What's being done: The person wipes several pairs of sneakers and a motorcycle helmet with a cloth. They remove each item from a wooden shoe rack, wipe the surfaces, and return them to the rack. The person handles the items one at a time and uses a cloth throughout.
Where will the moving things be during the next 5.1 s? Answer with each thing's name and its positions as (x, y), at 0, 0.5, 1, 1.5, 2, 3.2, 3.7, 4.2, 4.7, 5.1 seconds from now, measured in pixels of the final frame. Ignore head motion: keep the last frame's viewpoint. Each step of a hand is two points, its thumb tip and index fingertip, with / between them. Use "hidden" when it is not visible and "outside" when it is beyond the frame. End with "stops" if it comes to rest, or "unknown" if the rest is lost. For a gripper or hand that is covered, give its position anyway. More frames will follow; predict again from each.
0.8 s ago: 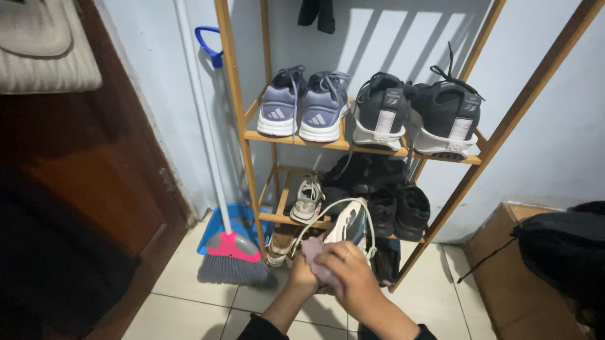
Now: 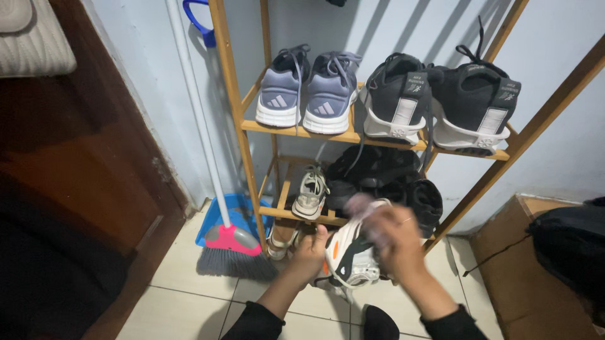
white and teal sneaker with orange accents: (352, 253) (354, 234) (358, 235) (346, 247) (345, 249) (328, 226) (322, 221) (344, 222) (327, 215) (340, 242)
pale pink cloth: (366, 215) (325, 257) (336, 243) (352, 227) (362, 222) (346, 244) (361, 243) (371, 236) (381, 229) (372, 215)
left hand: (323, 227)/(334, 243) (312, 223)/(329, 244) (331, 239)/(341, 239) (326, 236)/(337, 244) (317, 223)/(337, 235) (294, 214)/(339, 219) (286, 210)/(330, 214) (321, 221)/(330, 226) (298, 208)/(324, 209) (318, 220)/(352, 239)
right hand: (381, 231)/(371, 223) (347, 280)/(334, 273) (356, 258)/(344, 249) (381, 255)/(359, 242) (382, 244)/(370, 238) (357, 255)/(354, 246) (363, 261)/(357, 252) (356, 276)/(351, 269) (394, 242)/(388, 221) (389, 244)/(369, 220)

